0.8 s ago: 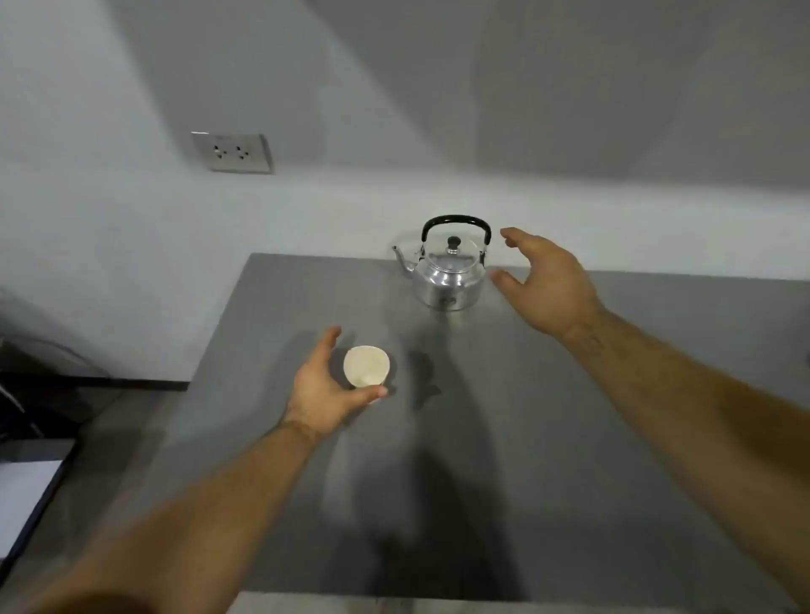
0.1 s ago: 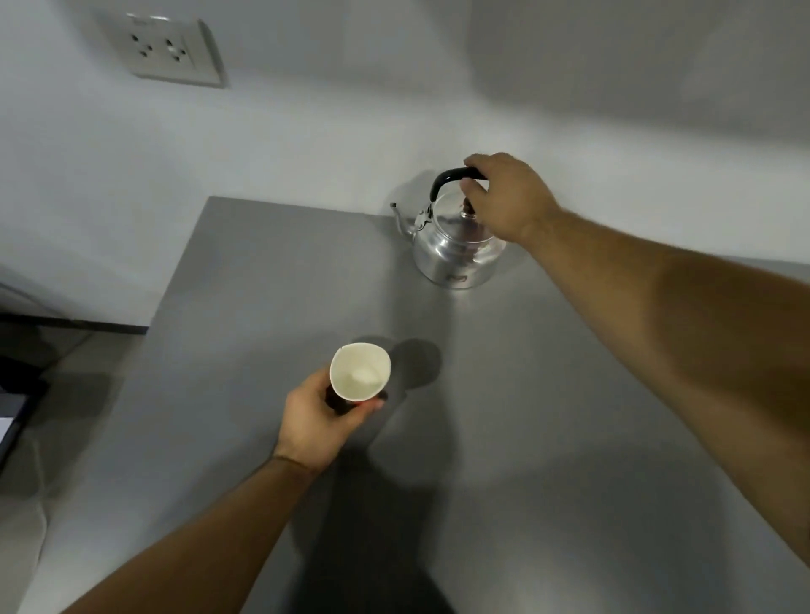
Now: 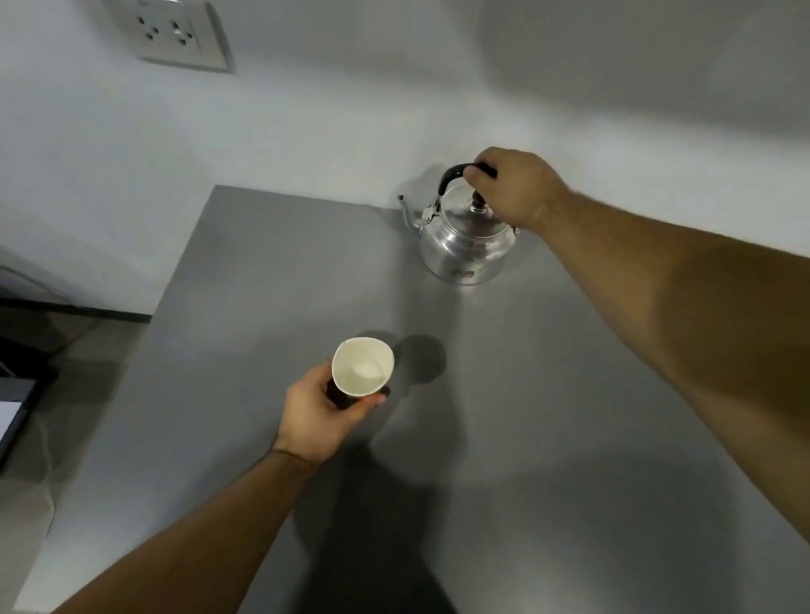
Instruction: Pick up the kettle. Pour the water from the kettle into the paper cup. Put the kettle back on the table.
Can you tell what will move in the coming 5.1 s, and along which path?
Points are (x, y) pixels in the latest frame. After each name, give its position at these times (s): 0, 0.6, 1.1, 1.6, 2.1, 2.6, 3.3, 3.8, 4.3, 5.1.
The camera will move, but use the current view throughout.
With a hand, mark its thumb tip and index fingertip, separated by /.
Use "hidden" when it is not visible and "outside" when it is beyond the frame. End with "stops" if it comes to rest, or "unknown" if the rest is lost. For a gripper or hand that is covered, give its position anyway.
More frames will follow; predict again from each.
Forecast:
silver kettle with black handle: (464, 238) (502, 233) (513, 352) (491, 395) (491, 394) (501, 388) (505, 377) (514, 374) (494, 380) (467, 314)
right hand: (469, 166)/(474, 174) (515, 140)/(507, 153) (502, 248)/(489, 250) (415, 304)/(425, 313) (386, 303)/(416, 327) (375, 316)/(416, 326) (377, 310)/(418, 318) (390, 306)/(427, 311) (386, 318)/(424, 324) (477, 247)/(478, 263)

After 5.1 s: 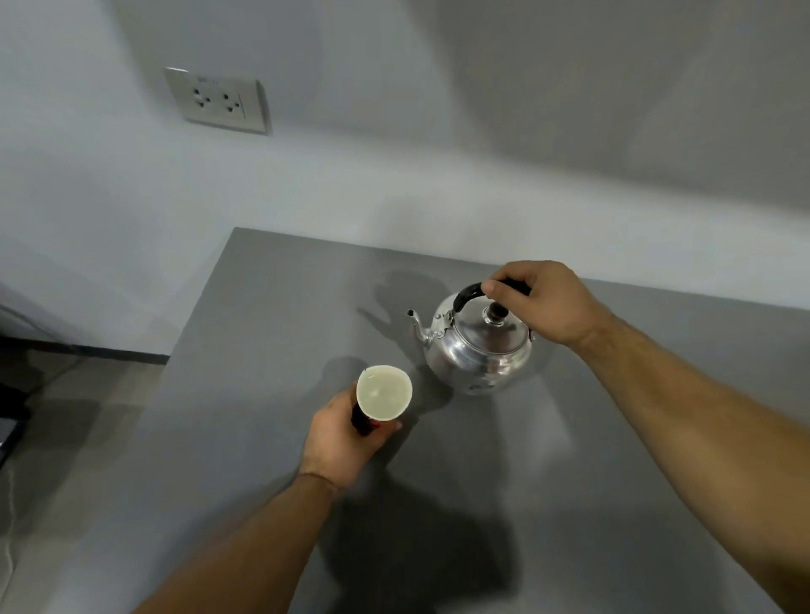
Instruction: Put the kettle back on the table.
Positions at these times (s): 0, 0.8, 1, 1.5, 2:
silver kettle with black handle: (478, 342) (484, 282) (482, 278) (483, 278) (490, 284)
right hand: (485, 284)/(486, 297) (487, 222)/(486, 236) (486, 217)/(485, 231) (487, 213)/(484, 226) (517, 272)/(528, 251)

